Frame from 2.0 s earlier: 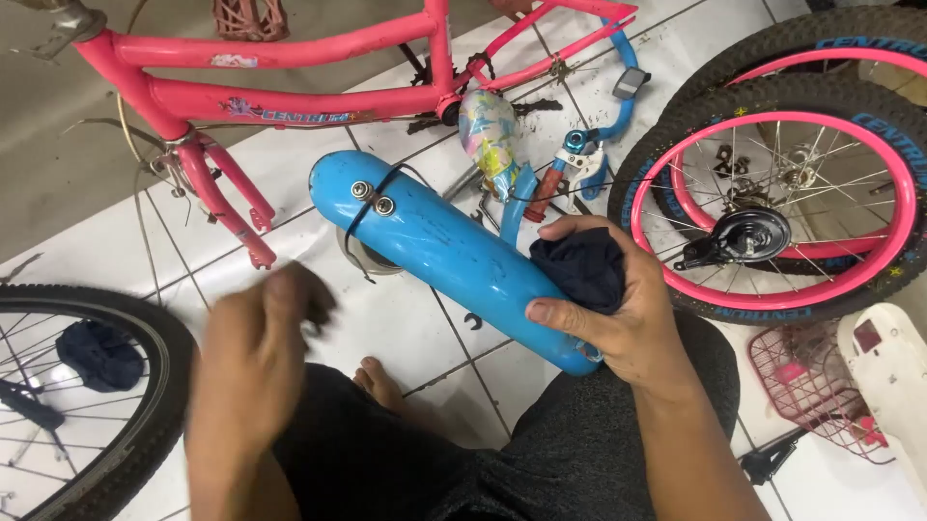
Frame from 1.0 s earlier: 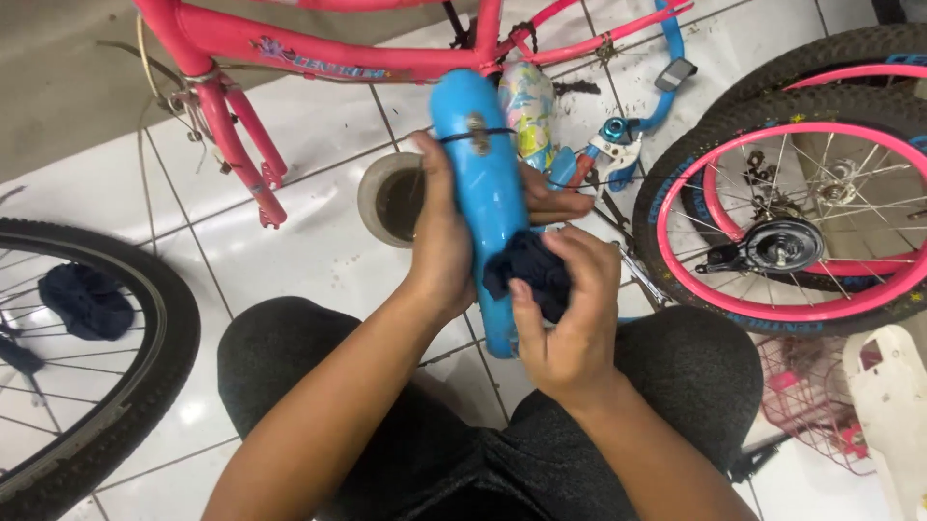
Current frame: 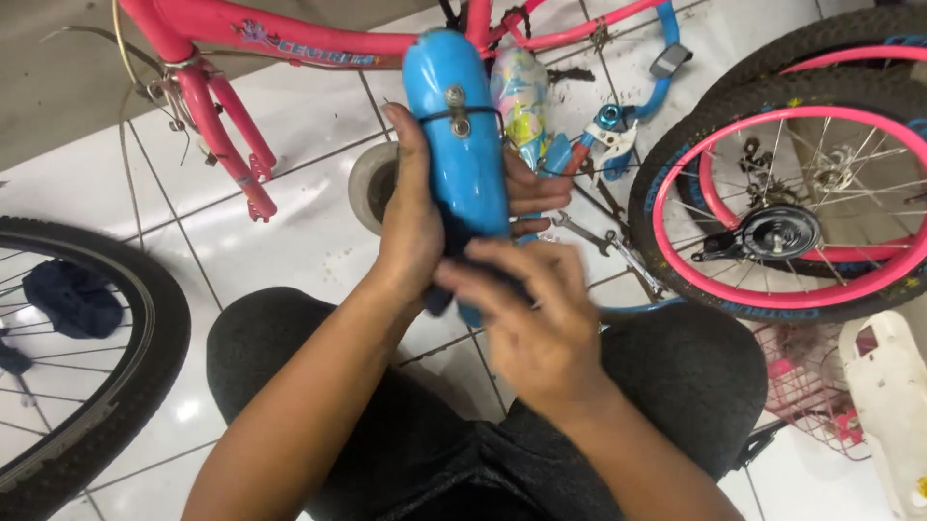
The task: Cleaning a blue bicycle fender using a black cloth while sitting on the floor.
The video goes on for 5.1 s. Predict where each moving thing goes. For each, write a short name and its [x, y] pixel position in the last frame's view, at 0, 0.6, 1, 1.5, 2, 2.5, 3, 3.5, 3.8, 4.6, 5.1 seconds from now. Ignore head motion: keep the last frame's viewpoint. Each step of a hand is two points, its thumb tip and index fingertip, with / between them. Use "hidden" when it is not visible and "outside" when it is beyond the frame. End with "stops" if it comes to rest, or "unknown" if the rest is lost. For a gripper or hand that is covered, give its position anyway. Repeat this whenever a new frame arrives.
blue bicycle fender: [469, 185] [459, 198] [473, 214] [476, 188] [486, 202] [499, 219] [495, 197] [476, 194] [482, 197] [459, 193] [460, 200]
black cloth: [466, 268] [555, 253] [544, 247] [514, 238] [479, 257] [510, 283] [602, 268] [604, 293] [553, 302] [532, 304] [563, 297]
left hand: [391, 115]/[505, 156] [346, 89]/[506, 109] [388, 115]/[530, 112] [399, 120]/[503, 142] [412, 94]/[519, 154] [429, 107]/[534, 178] [403, 112]/[527, 146] [357, 125]/[496, 137] [396, 106]/[521, 146] [362, 117]/[490, 154] [356, 116]/[484, 141]
right hand: [473, 293]/[445, 268] [530, 270]/[534, 232] [524, 246]/[507, 259] [505, 255]/[514, 212] [511, 294]/[482, 277] [553, 313]/[521, 298] [634, 256]/[620, 233] [558, 304]/[632, 223] [525, 314]/[546, 220] [514, 319]/[516, 237] [529, 320]/[531, 251]

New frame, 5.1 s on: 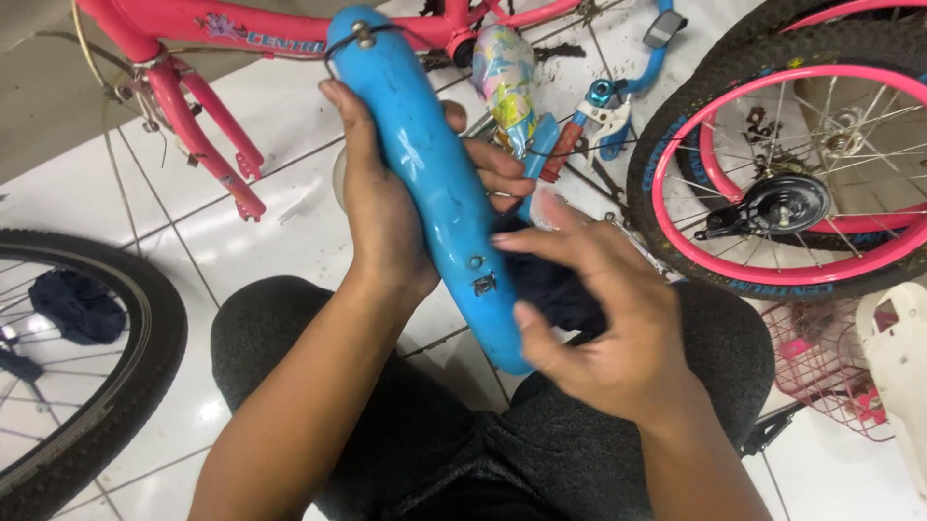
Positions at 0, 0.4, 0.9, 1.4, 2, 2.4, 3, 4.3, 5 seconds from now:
blue bicycle fender: [437, 188] [432, 194] [366, 172] [367, 170] [350, 164] [333, 154] [367, 167] [396, 178] [339, 177]
black cloth: [553, 287] [538, 280] [514, 296] [517, 307] [487, 246] [494, 252] [607, 223] [508, 276] [513, 287]
left hand: [316, 102]/[461, 123] [323, 98]/[462, 124] [220, 146]/[357, 104] [206, 139]/[337, 98] [202, 136]/[333, 97] [179, 146]/[319, 92] [207, 131]/[327, 94] [268, 126]/[389, 118] [167, 118]/[292, 89]
right hand: [519, 312]/[517, 239] [502, 319]/[525, 187] [493, 329]/[508, 228] [489, 332]/[501, 219] [457, 300]/[523, 192] [451, 293]/[499, 177] [630, 212]/[645, 182] [457, 314]/[488, 177] [474, 332]/[500, 251]

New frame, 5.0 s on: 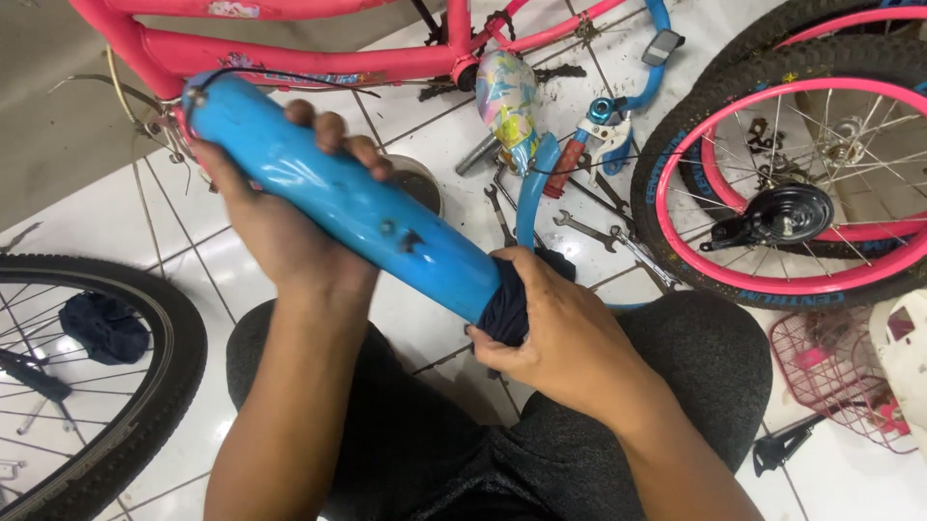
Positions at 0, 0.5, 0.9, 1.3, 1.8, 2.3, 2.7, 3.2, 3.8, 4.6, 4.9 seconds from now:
blue bicycle fender: [340, 200] [336, 170] [315, 158] [307, 171] [293, 170] [293, 171] [272, 190] [294, 186] [309, 171] [316, 171] [321, 171]
black cloth: [511, 297] [588, 263] [468, 252] [563, 197] [445, 230] [476, 224] [444, 264] [469, 253] [473, 264] [457, 250] [435, 245]
left hand: [184, 154]/[296, 122] [155, 148]/[290, 91] [154, 164]/[275, 101] [138, 182]/[243, 116] [139, 185]/[248, 115] [132, 176]/[247, 111] [118, 192]/[242, 127] [143, 168]/[268, 125] [158, 160]/[281, 106] [166, 148]/[297, 113] [164, 144]/[300, 110]
right hand: [475, 342]/[497, 262] [555, 266]/[601, 195] [435, 261]/[456, 179] [545, 189]/[604, 120] [409, 239]/[427, 159] [436, 218]/[427, 180] [416, 246]/[405, 229] [437, 227]/[426, 204] [441, 244]/[444, 228] [449, 232]/[445, 210] [448, 252]/[431, 235]

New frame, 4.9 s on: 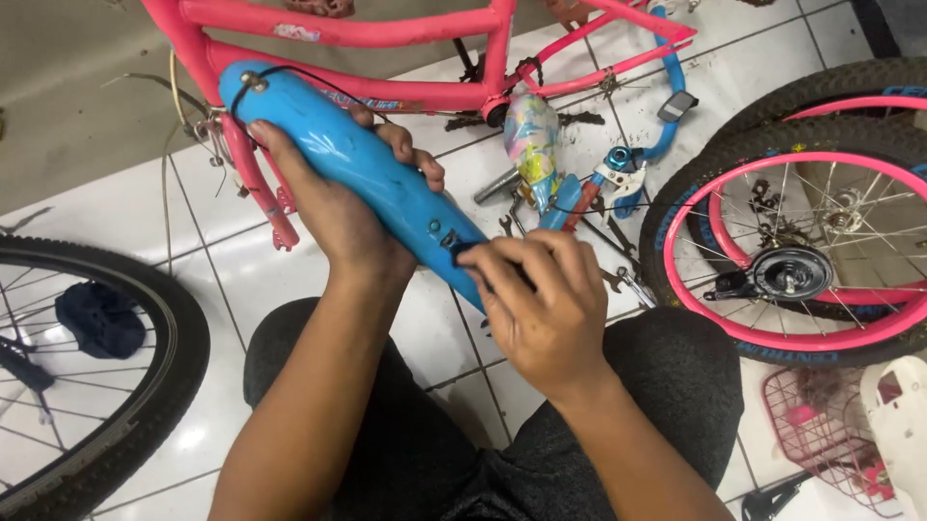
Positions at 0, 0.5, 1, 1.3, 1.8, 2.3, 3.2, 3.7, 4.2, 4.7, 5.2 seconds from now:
blue bicycle fender: [380, 181] [378, 184] [384, 190] [378, 188] [387, 179] [365, 193] [387, 174] [385, 181] [348, 187] [319, 195] [324, 188]
black cloth: [469, 260] [507, 255] [491, 262] [483, 254] [502, 265] [474, 282] [474, 268] [497, 264] [489, 276] [530, 261] [505, 246]
left hand: [248, 140]/[370, 124] [249, 149]/[370, 129] [252, 151]/[367, 131] [245, 145]/[360, 127] [256, 139]/[363, 124] [255, 152]/[367, 132] [265, 156]/[378, 129] [254, 173]/[355, 129] [186, 186]/[291, 127] [137, 190]/[243, 121] [151, 173]/[231, 117]
right hand: [479, 269]/[468, 251] [484, 251]/[478, 232] [485, 266]/[481, 243] [482, 261]/[481, 240] [482, 278]/[469, 249] [479, 262]/[481, 242] [462, 265]/[449, 239] [479, 272]/[470, 246] [475, 272]/[462, 259] [500, 243]/[510, 225] [452, 252]/[471, 209]

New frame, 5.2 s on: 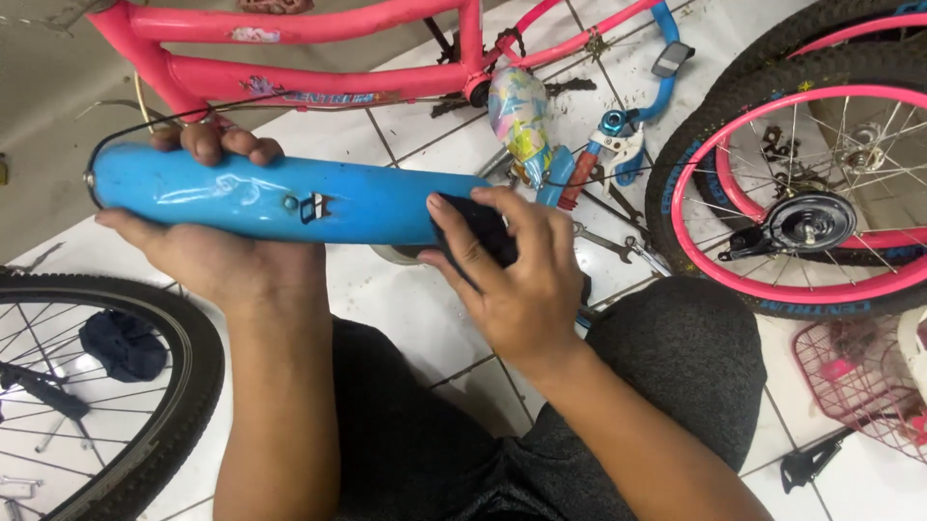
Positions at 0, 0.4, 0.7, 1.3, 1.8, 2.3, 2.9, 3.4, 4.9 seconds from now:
blue bicycle fender: [282, 200] [302, 201] [284, 196] [282, 212] [324, 217] [453, 190] [459, 229] [472, 254] [492, 268]
black cloth: [478, 234] [429, 257] [490, 256] [517, 246] [493, 271] [568, 280] [496, 234] [497, 220] [516, 240]
left hand: [96, 213]/[163, 142] [127, 213]/[201, 146] [101, 210]/[160, 137] [102, 189]/[180, 132] [200, 237]/[362, 165] [351, 179]/[511, 194] [365, 196]/[482, 211] [394, 209]/[494, 232] [412, 250]/[530, 266]
right hand: [426, 247]/[431, 201] [404, 256]/[383, 223] [440, 250]/[437, 215] [482, 236]/[475, 198] [467, 255]/[462, 222] [592, 214]/[575, 231] [482, 290]/[450, 216] [500, 256]/[457, 210] [536, 246]/[498, 213]

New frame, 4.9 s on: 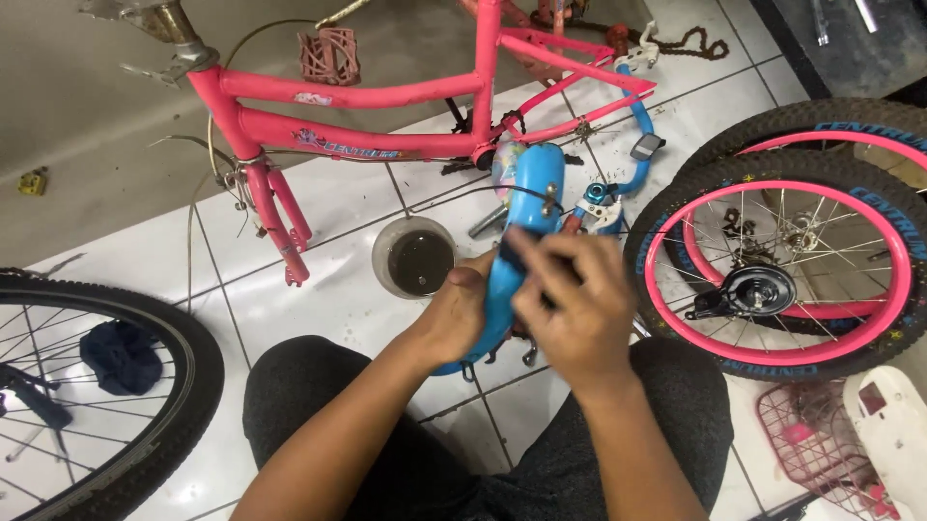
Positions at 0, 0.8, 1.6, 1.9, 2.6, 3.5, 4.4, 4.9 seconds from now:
blue bicycle fender: [503, 282] [496, 254] [498, 253] [503, 256] [495, 241] [454, 251] stops
black cloth: [524, 260] [518, 218] [552, 182] [553, 181] [556, 206] [480, 239] [514, 190] [518, 178]
left hand: [446, 255]/[532, 288] [459, 234]/[501, 273] [523, 294]/[502, 293] [530, 291]/[501, 294] [427, 217]/[508, 276] [370, 191]/[488, 225] [361, 196]/[493, 234] [367, 200]/[492, 252]
right hand: [540, 268]/[513, 237] [518, 256]/[520, 222] [536, 229]/[540, 192] [538, 224]/[539, 184] [554, 199]/[562, 164] [471, 288]/[463, 251] [512, 234]/[501, 200] [522, 215]/[517, 185]

